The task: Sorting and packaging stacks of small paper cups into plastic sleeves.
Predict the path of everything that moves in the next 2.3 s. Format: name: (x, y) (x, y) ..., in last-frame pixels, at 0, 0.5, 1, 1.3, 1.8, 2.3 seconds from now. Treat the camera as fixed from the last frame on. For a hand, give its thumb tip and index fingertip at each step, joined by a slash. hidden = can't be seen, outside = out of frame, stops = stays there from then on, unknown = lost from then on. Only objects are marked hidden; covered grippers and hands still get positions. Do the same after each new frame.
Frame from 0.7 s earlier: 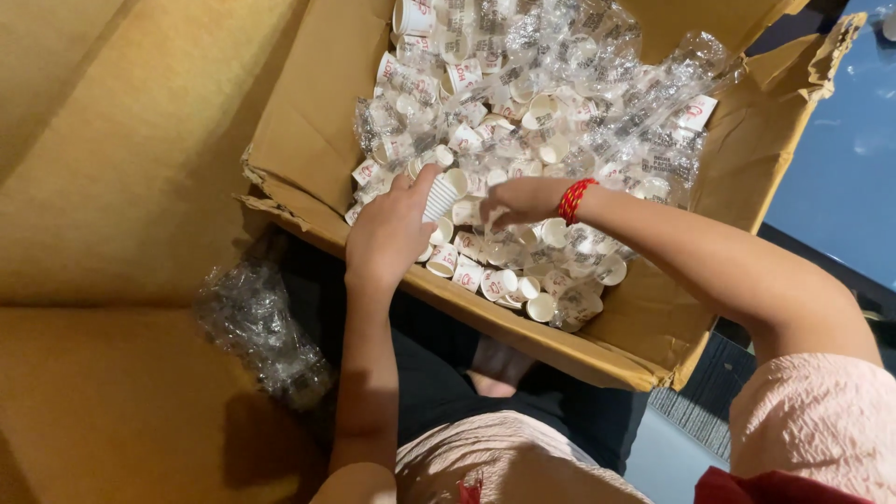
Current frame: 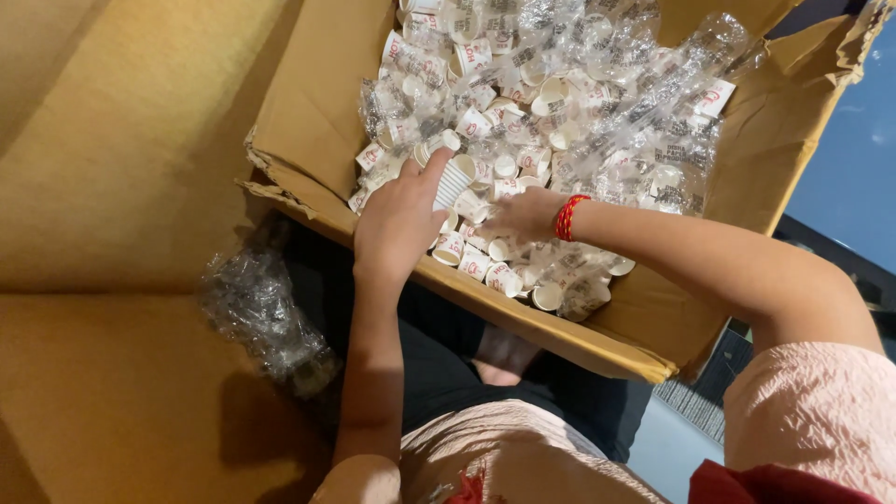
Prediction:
small white paper cup: hidden hidden hidden (469, 143) (482, 123) (480, 121)
left hand: (444, 217)/(443, 152) (427, 212)/(448, 152) (445, 217)/(439, 144) (444, 209)/(435, 146) (446, 219)/(443, 145) (448, 219)/(453, 151)
right hand: (514, 251)/(473, 228) (509, 249)/(488, 224) (480, 174)/(464, 145) (471, 173)/(445, 141) (482, 123)/(464, 107) (488, 125)/(471, 116)

